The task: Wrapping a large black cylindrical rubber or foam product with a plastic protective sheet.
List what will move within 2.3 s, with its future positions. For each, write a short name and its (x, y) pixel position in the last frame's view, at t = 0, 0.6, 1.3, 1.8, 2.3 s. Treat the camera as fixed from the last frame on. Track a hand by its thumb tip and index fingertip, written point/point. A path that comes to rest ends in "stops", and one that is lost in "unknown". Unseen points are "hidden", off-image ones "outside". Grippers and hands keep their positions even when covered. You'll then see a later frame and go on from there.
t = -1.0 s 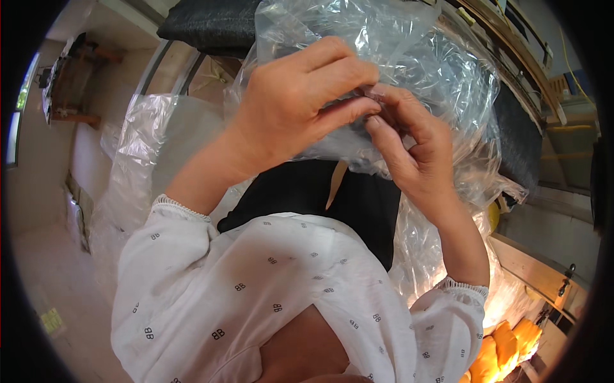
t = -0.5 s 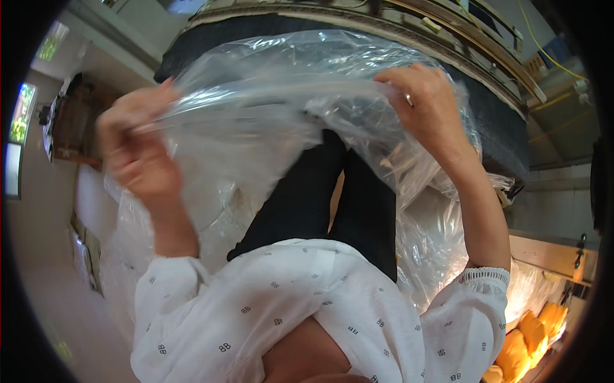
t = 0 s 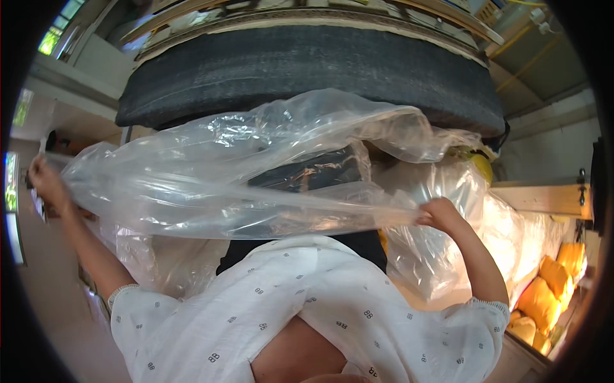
clear plastic sheet: (264, 168) (388, 132) (366, 124) (297, 117) (268, 98)
left hand: (41, 158)/(41, 156) (129, 96)/(125, 98) (112, 107)/(107, 108) (122, 85)/(119, 87) (138, 71)/(142, 75)

